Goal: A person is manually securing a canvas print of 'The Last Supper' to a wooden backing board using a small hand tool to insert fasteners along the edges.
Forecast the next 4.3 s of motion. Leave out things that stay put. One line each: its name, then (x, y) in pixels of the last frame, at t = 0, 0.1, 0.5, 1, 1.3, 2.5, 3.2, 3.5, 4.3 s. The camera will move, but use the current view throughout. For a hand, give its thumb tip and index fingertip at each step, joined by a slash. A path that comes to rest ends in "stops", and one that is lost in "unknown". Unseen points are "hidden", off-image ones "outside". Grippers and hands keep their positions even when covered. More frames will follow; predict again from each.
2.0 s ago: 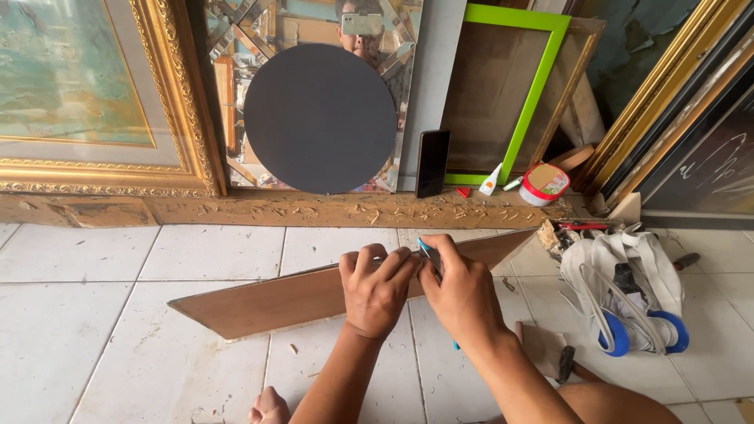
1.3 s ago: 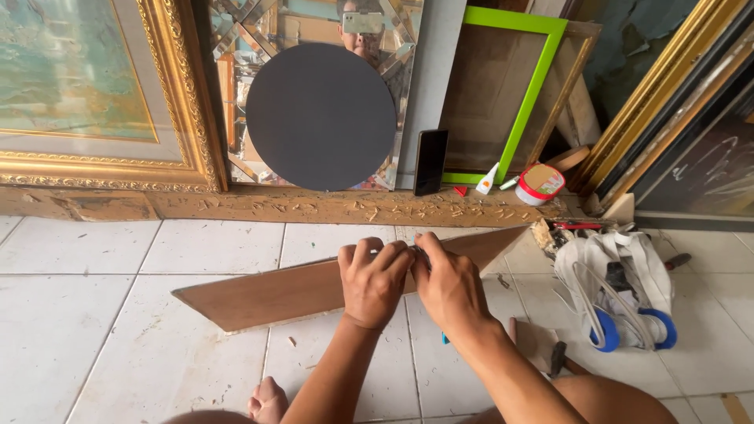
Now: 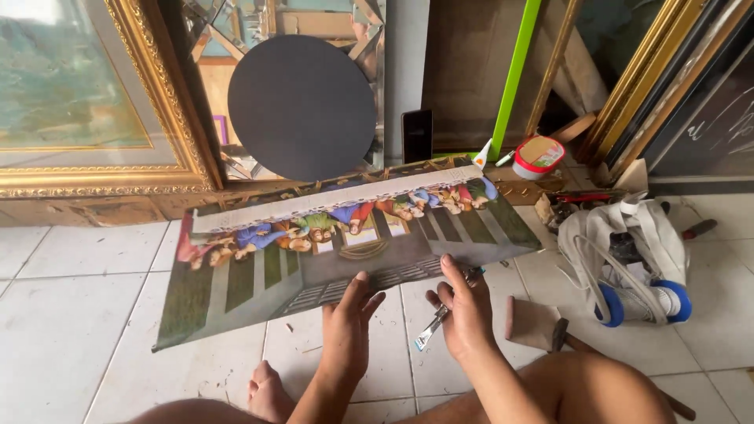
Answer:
Last Supper print on wooden board: (348, 241) (346, 238) (334, 270) (330, 284) (331, 283) (319, 275) (302, 280) stops
blue and metal utility knife: (444, 311) (445, 310) (447, 312) (433, 303) (436, 296) (441, 301) (436, 262) (428, 263) (423, 269)
left hand: (359, 279)/(378, 291) (361, 277)/(379, 288) (331, 268)/(348, 271) (399, 269)/(393, 251) (399, 251)/(398, 236) (402, 245)/(405, 240) (398, 244)/(400, 253) stops
right hand: (447, 262)/(447, 266) (449, 261)/(448, 267) (442, 260)/(436, 269) (430, 248)/(423, 260) (430, 245)/(427, 258) (464, 259)/(444, 249) (429, 259)/(436, 223) (418, 256)/(413, 232) (419, 262)/(409, 241)

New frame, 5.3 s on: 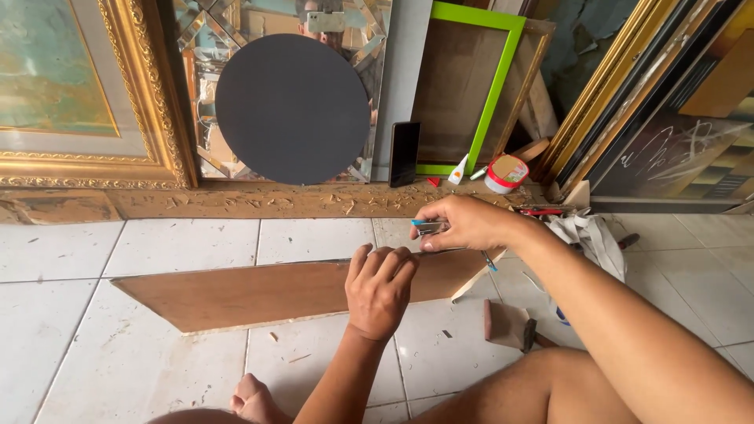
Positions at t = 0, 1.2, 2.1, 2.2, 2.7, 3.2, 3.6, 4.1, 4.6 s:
blue and metal utility knife: (457, 237) (463, 289) (437, 288) (433, 309) (452, 293) (440, 274) (438, 269) (432, 278) (437, 276)
right hand: (428, 249)/(417, 240) (440, 239)/(448, 269) (434, 258)/(432, 261) (436, 270)/(433, 268) (470, 234)/(466, 258) (432, 262)/(428, 234) (428, 259)/(416, 233) (426, 263)/(417, 239) (433, 261)/(416, 238)

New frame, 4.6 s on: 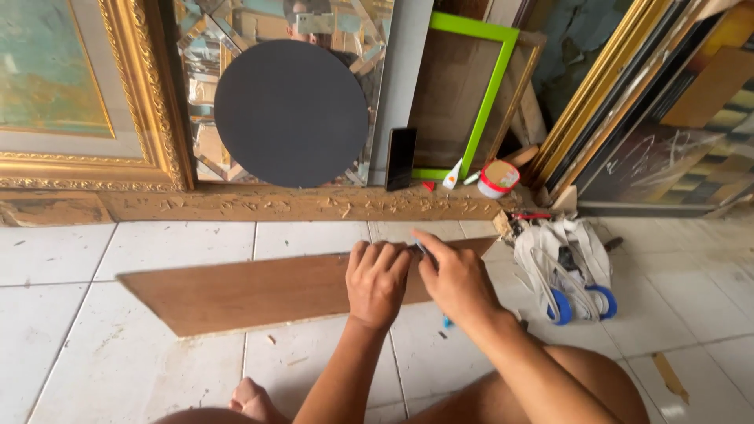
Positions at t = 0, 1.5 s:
Last Supper print on wooden board: (312, 287) (344, 307)
blue and metal utility knife: (432, 274) (439, 317)
left hand: (408, 242)/(409, 258) (366, 295)/(370, 297)
right hand: (429, 260)/(412, 238) (446, 278)/(438, 276)

